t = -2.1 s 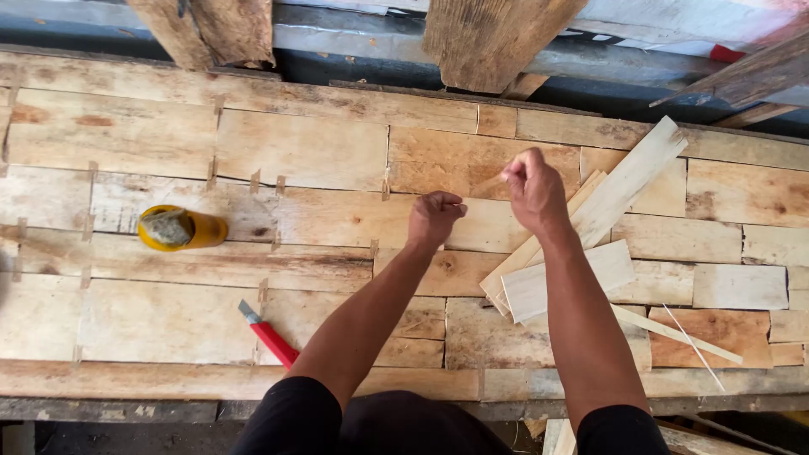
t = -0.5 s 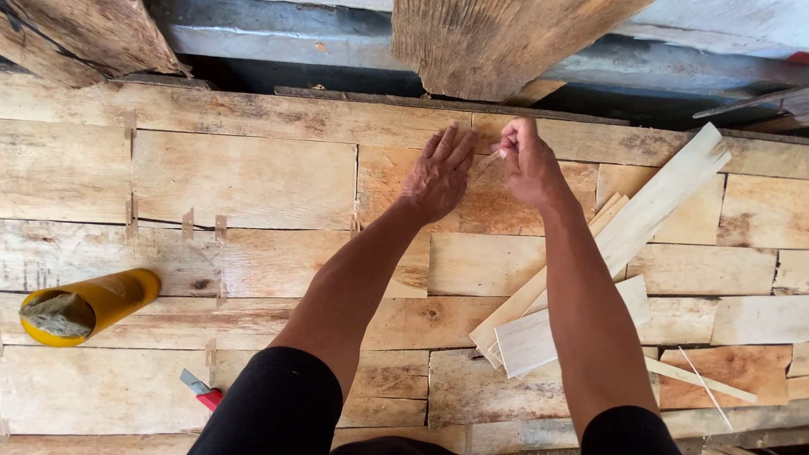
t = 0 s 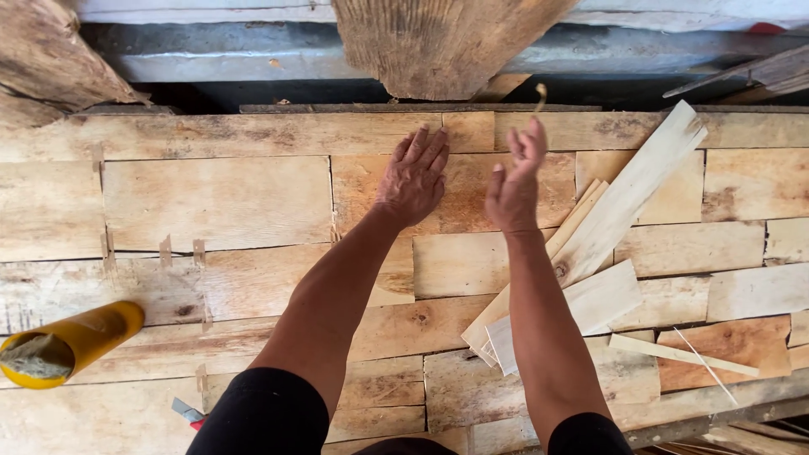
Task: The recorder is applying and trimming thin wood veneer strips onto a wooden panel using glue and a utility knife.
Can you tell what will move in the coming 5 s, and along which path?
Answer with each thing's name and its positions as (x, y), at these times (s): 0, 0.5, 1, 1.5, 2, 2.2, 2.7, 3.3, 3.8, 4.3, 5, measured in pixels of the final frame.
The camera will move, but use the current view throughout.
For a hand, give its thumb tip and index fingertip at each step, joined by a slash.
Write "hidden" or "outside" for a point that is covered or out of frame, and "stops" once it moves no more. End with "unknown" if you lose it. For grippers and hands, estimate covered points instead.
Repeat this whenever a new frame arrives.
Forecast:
short strip of brown paper tape: (540, 99) (498, 103) (494, 132) (489, 161) (491, 139) stops
left hand: (442, 177)/(445, 142) (441, 178)/(452, 137) (441, 181)/(448, 145) (451, 179)/(446, 152) (450, 183)/(450, 159) stops
right hand: (506, 159)/(534, 125) (478, 167)/(473, 141) (534, 148)/(555, 124) (497, 149)/(493, 122) (497, 125)/(492, 109) (495, 123)/(493, 106) (491, 128)/(489, 105) (485, 138)/(488, 107) (483, 139)/(489, 100) (480, 140)/(496, 119) (482, 138)/(494, 132)

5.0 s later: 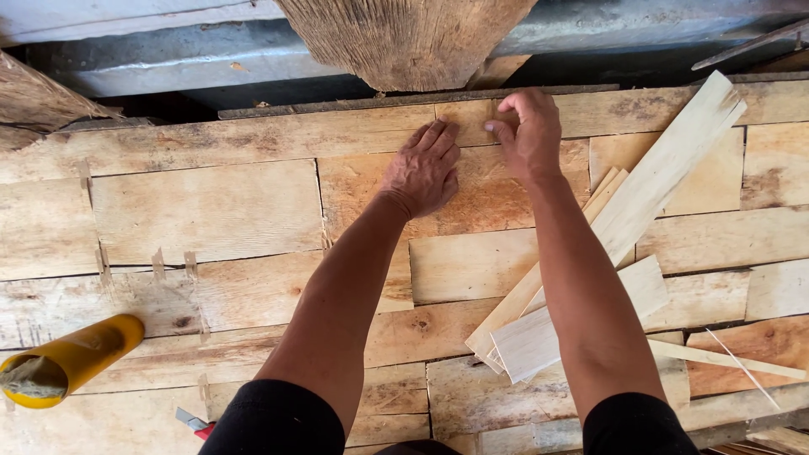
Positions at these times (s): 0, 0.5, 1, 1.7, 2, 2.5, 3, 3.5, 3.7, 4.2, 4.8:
short strip of brown paper tape: (493, 121) (467, 108) stops
left hand: (453, 173)/(451, 148) (454, 171)/(452, 147) (448, 168)/(447, 143) (453, 160)/(455, 132) (449, 167)/(454, 136) (451, 159)/(449, 137) (447, 165)/(448, 137) (446, 152)/(452, 131) (458, 134)/(459, 121) (385, 201)/(384, 190) outside
right hand: (491, 118)/(504, 110) (494, 135)/(523, 93) (505, 132)/(510, 95) (466, 133)/(486, 93) (468, 138)/(496, 99) (460, 145)/(495, 110) (456, 187)/(492, 155) (454, 192)/(487, 159) (455, 190)/(488, 157) (455, 189)/(493, 153) (498, 151)/(524, 117)

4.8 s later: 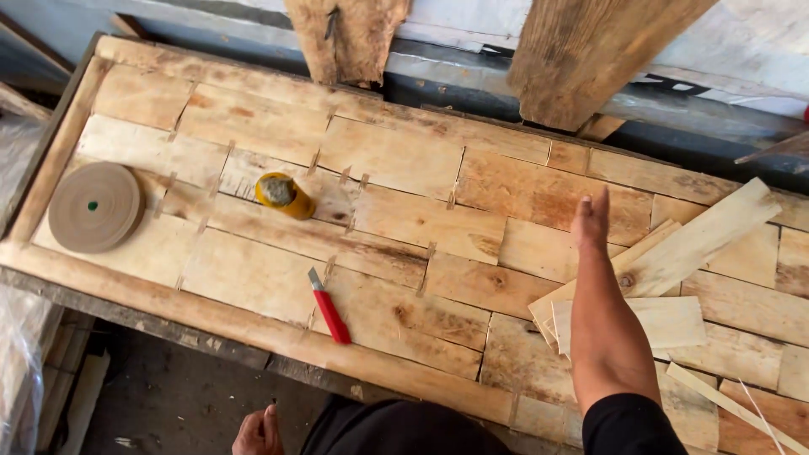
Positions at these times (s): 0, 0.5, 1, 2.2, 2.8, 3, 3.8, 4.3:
red utility knife: (329, 307) (329, 307) (329, 307) (364, 272) (447, 253) (444, 243) (435, 243) (441, 241)
left hand: (273, 407)/(272, 418) (251, 367)/(265, 381) (262, 346)/(261, 349) (313, 352)/(307, 351) (402, 306)/(392, 265) stops
right hand: (584, 196)/(607, 182) (474, 334)/(475, 332) (353, 325)/(358, 320) (351, 289)/(355, 281) (431, 261)/(433, 259) (429, 250)/(431, 249) (424, 261)/(428, 257) (429, 254)/(434, 254)

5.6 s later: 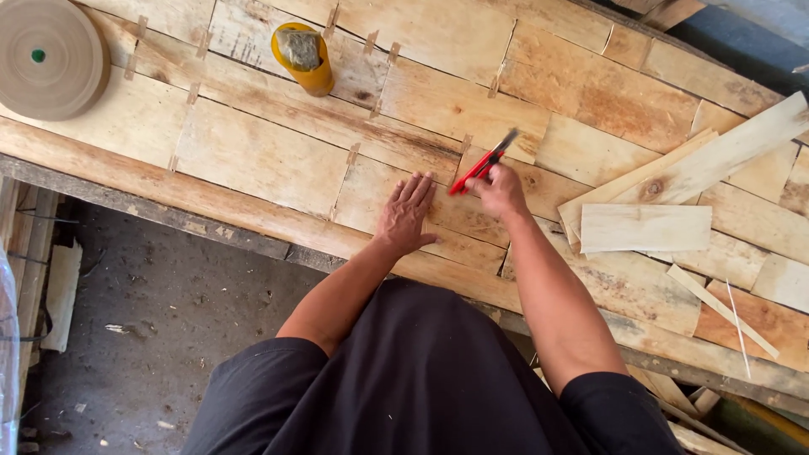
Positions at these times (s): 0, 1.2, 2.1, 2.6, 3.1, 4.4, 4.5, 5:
red utility knife: (483, 163) (501, 157) (504, 120) (511, 112) (507, 111) (503, 115) stops
left hand: (440, 245)/(432, 182) (440, 245)/(431, 183) (459, 195)/(456, 140) stops
right hand: (468, 183)/(473, 178) (477, 161)/(479, 160) (480, 127)/(486, 126) (487, 115)/(491, 117) (483, 118)/(489, 114) (482, 130)/(491, 128) stops

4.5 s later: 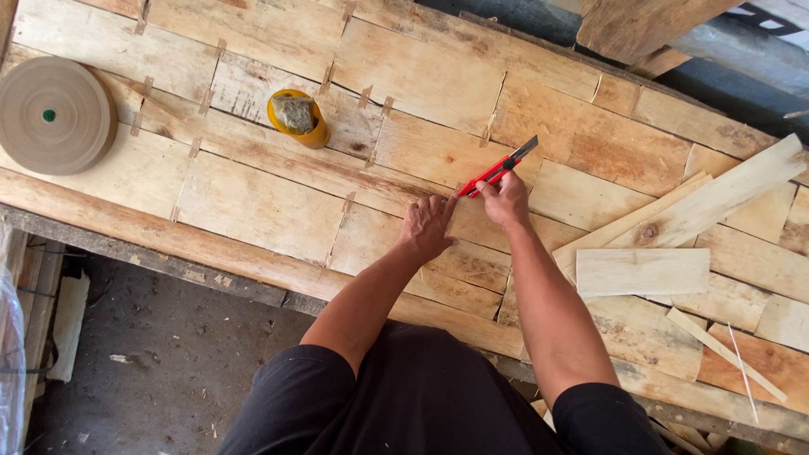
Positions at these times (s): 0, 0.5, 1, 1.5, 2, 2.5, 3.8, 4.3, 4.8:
red utility knife: (498, 167) (498, 166) (488, 173) (538, 170) (543, 123) stops
left hand: (454, 243)/(452, 192) (456, 243)/(449, 191) (456, 245)/(441, 189) (474, 203)/(472, 172) (495, 188)/(492, 146) (494, 180)/(492, 142) (506, 166)/(501, 127) (504, 112)/(514, 81) (498, 106)/(504, 79)
right hand: (479, 183)/(487, 178) (480, 183)/(487, 179) (472, 191)/(479, 187) (522, 173)/(524, 173) (531, 155)/(533, 121) (521, 163)/(521, 132) stops

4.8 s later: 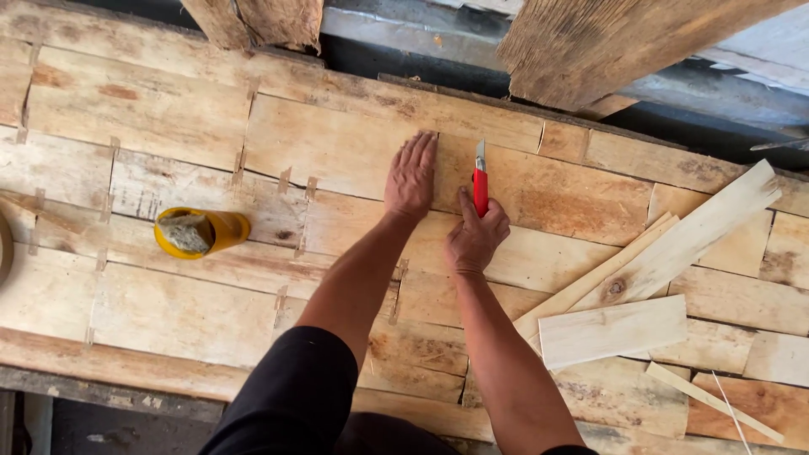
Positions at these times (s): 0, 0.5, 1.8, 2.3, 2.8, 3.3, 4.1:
left hand: (428, 161)/(431, 132) (430, 171)/(438, 146) (423, 209)/(394, 168) (430, 199)/(389, 165) (432, 196)/(388, 161) (435, 212)/(391, 167) (416, 210)/(400, 182)

